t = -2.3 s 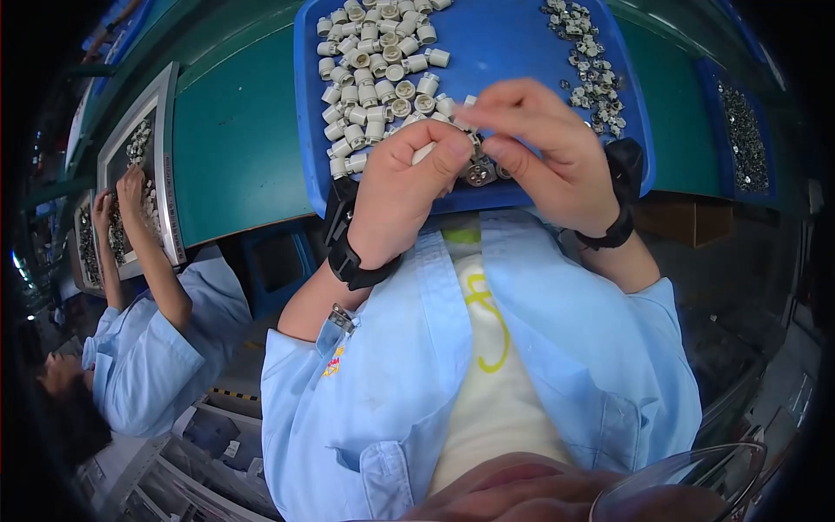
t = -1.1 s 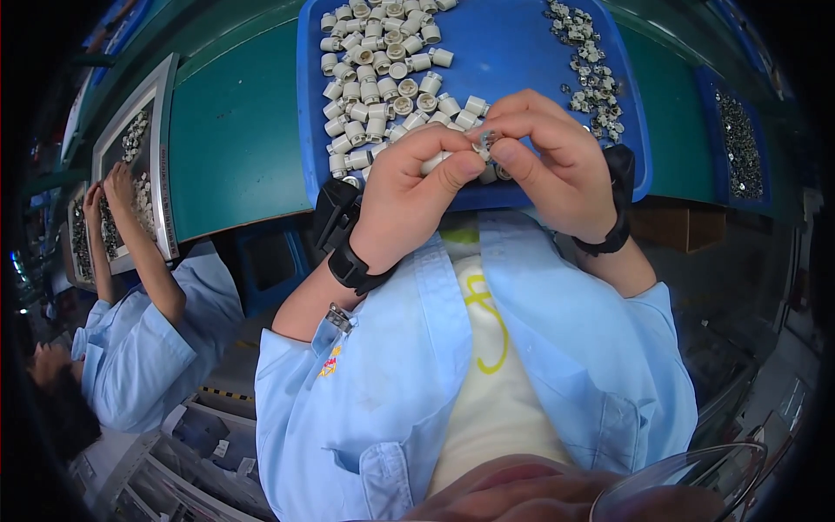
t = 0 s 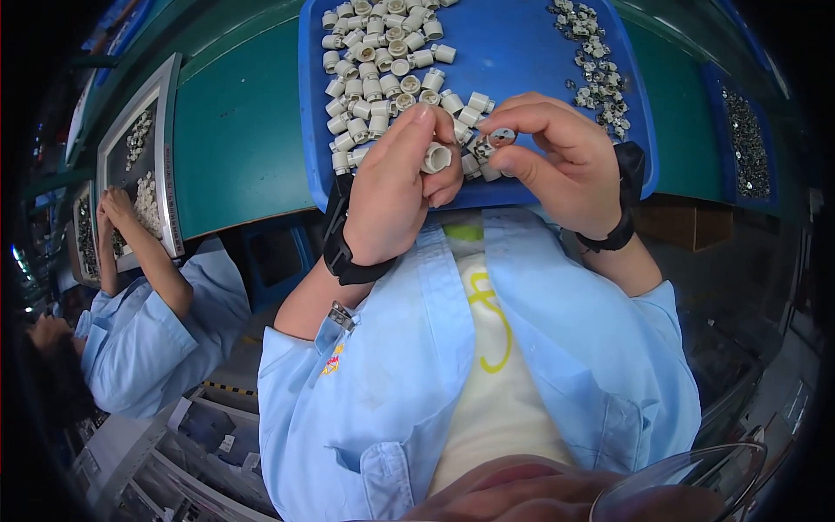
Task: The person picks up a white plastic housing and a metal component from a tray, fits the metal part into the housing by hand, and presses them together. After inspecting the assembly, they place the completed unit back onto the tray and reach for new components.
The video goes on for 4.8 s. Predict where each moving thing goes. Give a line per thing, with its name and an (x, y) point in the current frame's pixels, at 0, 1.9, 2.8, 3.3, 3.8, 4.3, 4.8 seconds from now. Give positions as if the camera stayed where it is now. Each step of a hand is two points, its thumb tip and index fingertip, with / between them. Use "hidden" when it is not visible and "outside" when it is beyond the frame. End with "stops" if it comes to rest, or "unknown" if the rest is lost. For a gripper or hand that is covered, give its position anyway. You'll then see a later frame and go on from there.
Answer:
white plastic housing: (437, 158) (472, 139) (434, 83) (434, 78) (430, 59) outside hidden
small metal insert: (500, 137) (486, 145) (440, 83) (438, 77) (443, 57) outside hidden
left hand: (417, 112)/(452, 137) (449, 91)/(453, 128) (413, 54)/(419, 86) (413, 48)/(418, 79) (407, 29)/(420, 60) (352, 27)/(352, 36) (365, 41)/(363, 47)
right hand: (496, 162)/(488, 132) (484, 143)/(494, 125) (456, 96)/(459, 85) (444, 87)/(439, 68) (437, 76)/(429, 47) outside outside

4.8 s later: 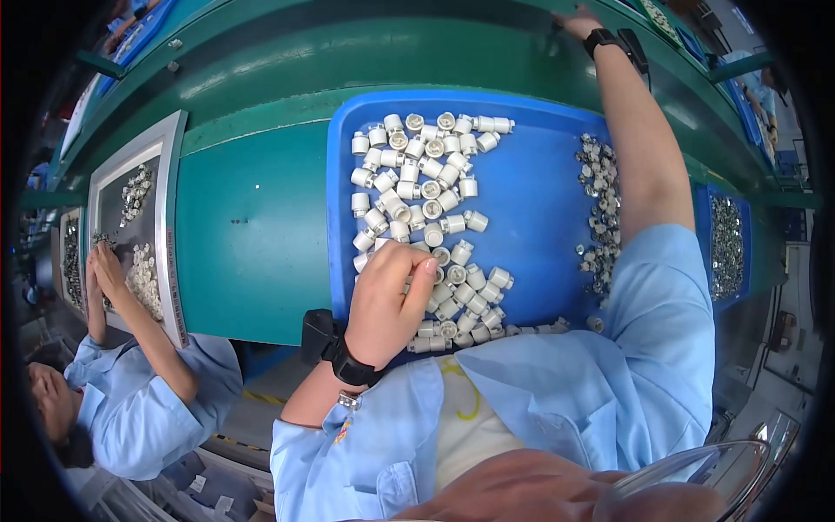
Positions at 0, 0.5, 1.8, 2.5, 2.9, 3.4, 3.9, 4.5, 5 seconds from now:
white plastic housing: hidden (470, 205) (478, 318) (509, 371) (505, 367) (503, 364) (494, 367) (484, 369) (486, 370)
small metal insert: hidden hidden (611, 212) (540, 347) (529, 357) (521, 354) (521, 373) (496, 379) (494, 373)
left hand: (430, 266)/(425, 267) (430, 258)/(429, 256) (471, 321)/(485, 302) (518, 359)/(531, 345) (512, 355)/(526, 337) (507, 357)/(520, 338) (490, 344)/(498, 348) (490, 334)/(493, 354) (491, 336)/(481, 361)
right hand: (543, 17)/(547, 14) (477, 246)/(470, 208) (610, 219)/(608, 201) (549, 357)/(543, 331) (530, 368)/(525, 341) (520, 374)/(518, 345) (521, 383)/(517, 359) (500, 383)/(500, 374) (497, 379)/(504, 372)

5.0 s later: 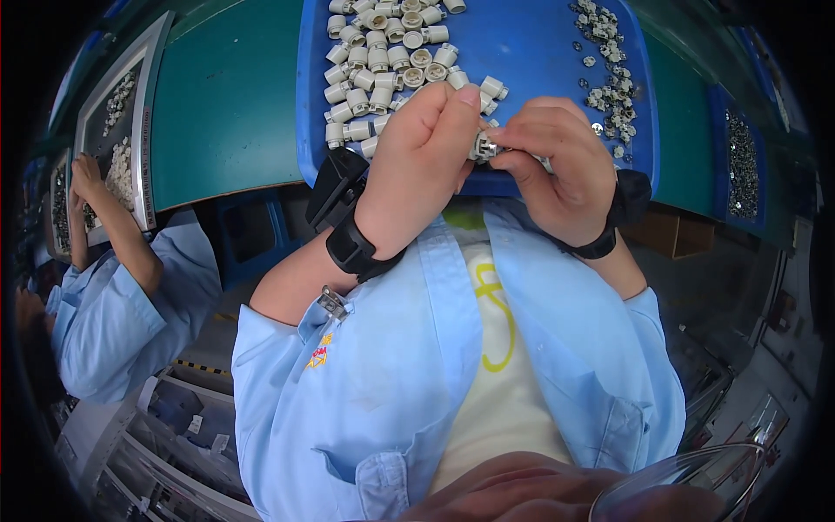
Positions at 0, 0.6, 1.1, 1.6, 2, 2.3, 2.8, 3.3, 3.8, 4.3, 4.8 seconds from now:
white plastic housing: (476, 146) (481, 153) (481, 154) (480, 153) (476, 162) (476, 157) (481, 152) (481, 157) (488, 168) (476, 160) (470, 121)
small metal insert: (487, 147) (490, 154) (490, 157) (488, 156) (482, 165) (484, 159) (489, 152) (489, 161) (493, 165) (490, 142) (487, 118)
left hand: (476, 91)/(468, 135) (481, 98)/(473, 137) (478, 99)/(487, 137) (476, 103)/(464, 144) (475, 110)/(458, 147) (473, 105)/(458, 147) (474, 108)/(461, 146) (476, 105)/(479, 142) (482, 123)/(463, 151) (470, 102)/(471, 139) (460, 78)/(469, 115)
right hand: (493, 161)/(500, 137) (496, 166)/(508, 145) (494, 170)/(501, 148) (492, 166)/(499, 150) (491, 173)/(497, 156) (499, 173)/(495, 154) (497, 163)/(495, 154) (497, 166)/(503, 158) (488, 178)/(496, 139) (489, 156)/(477, 108) (490, 138)/(484, 103)

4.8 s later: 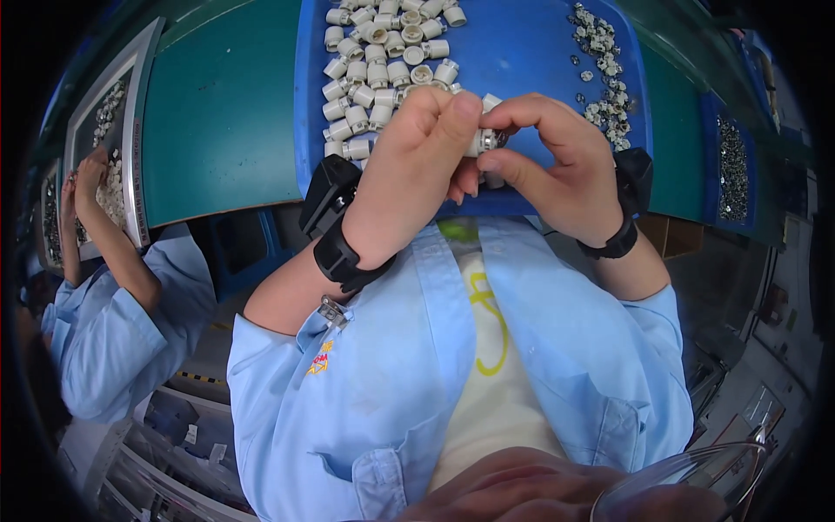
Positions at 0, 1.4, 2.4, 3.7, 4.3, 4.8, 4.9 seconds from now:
white plastic housing: hidden (491, 14) (491, 137) (496, 164) (494, 170) (492, 165) (499, 167)
small metal insert: hidden hidden (585, 82) (523, 161) (523, 168) (520, 159) (521, 161)
small screwdriver: hidden hidden hidden hidden (562, 165) (564, 192) (565, 194)
left hand: (466, 99)/(472, 134) (416, 88)/(417, 89) (471, 124)/(490, 122) (512, 179)/(515, 148) (508, 185)/(522, 151) (508, 174)/(512, 150) (510, 178)/(514, 152)
right hand: (494, 160)/(489, 124) (485, 23)/outside (585, 88)/(586, 70) (542, 189)/(553, 153) (545, 175)/(549, 161) (535, 183)/(539, 174) (533, 186)/(538, 177)

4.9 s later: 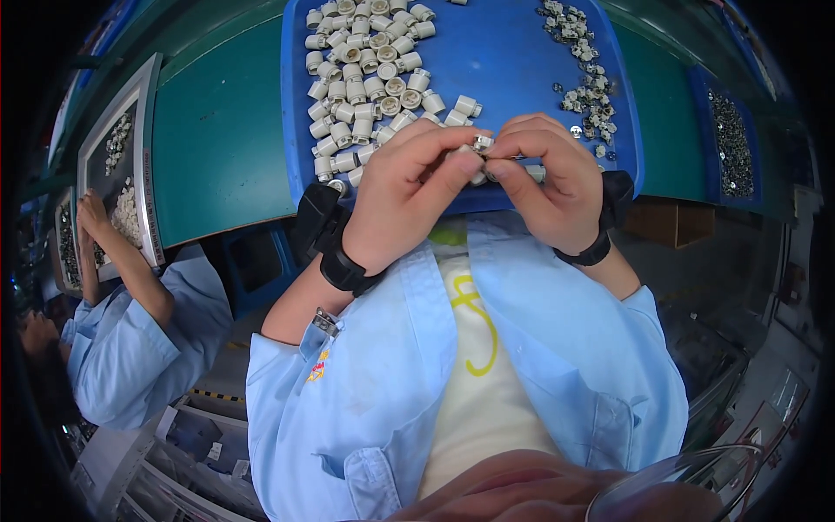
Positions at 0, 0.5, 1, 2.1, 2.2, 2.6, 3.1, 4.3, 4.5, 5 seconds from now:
white plastic housing: (463, 153) (460, 165) (460, 168) (457, 139) (456, 138) (454, 161) (454, 162) (451, 170) stops
small metal insert: (483, 144) (486, 158) (484, 162) (490, 142) (489, 146) (476, 163) (470, 164) (461, 173) stops
small screwdriver: (531, 170) hidden hidden (521, 142) (521, 147) (523, 173) (519, 171) hidden hidden hidden
left hand: (475, 162)/(477, 136) (477, 178)/(479, 148) (478, 180)/(480, 154) (420, 115)/(460, 126) (419, 115)/(458, 126) (435, 118)/(453, 142) (441, 115)/(457, 145) (437, 126)/(438, 155) (438, 122)/(442, 150) (442, 124)/(440, 159)
right hand: (498, 166)/(499, 156) (496, 163)/(493, 142) (497, 175)/(488, 152) (502, 158)/(488, 125) (500, 161)/(490, 130) (492, 179)/(485, 149) (481, 188)/(479, 160) unknown

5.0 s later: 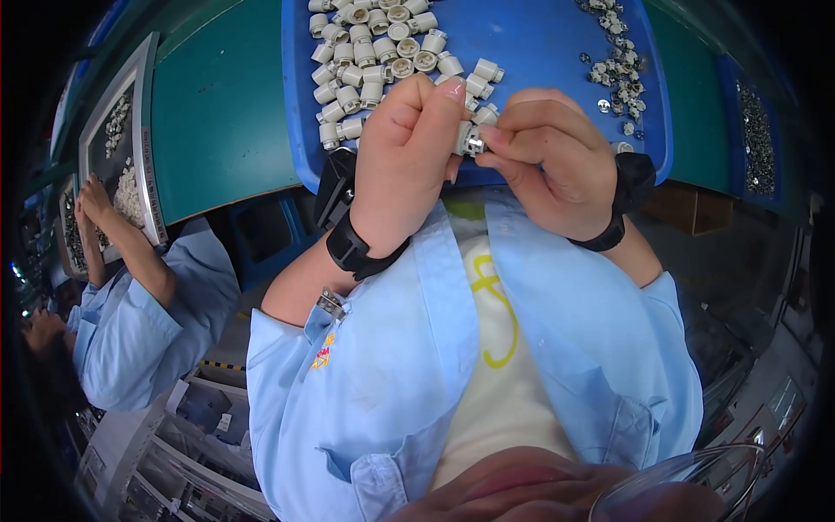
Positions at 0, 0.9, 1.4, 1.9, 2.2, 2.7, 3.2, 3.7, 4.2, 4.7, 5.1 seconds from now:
white plastic housing: (465, 138) (468, 142) (476, 156) (490, 13) hidden hidden hidden hidden hidden hidden hidden
small metal insert: (476, 142) (480, 144) (482, 157) (515, 14) hidden hidden hidden hidden hidden hidden hidden
white plastic housing: hidden hidden hidden outside outside outside outside (489, 107) (460, 93) (478, 98) (520, 128)
small metal insert: hidden hidden hidden hidden hidden hidden hidden hidden (594, 5) (607, 16) (556, 99)
left hand: (453, 82)/(450, 122) (461, 93)/(446, 129) (461, 105)/(444, 138) (426, 57)/(433, 68) (391, 59)/(384, 55) (390, 59)/(387, 59) (422, 62)/(424, 63) (458, 88)/(472, 83) (442, 81)/(456, 79) (468, 94)/(474, 86) (504, 112)/(524, 110)
right hand: (486, 156)/(493, 140) (498, 157)/(492, 130) (490, 165)/(480, 126) (503, 20)/outside unknown

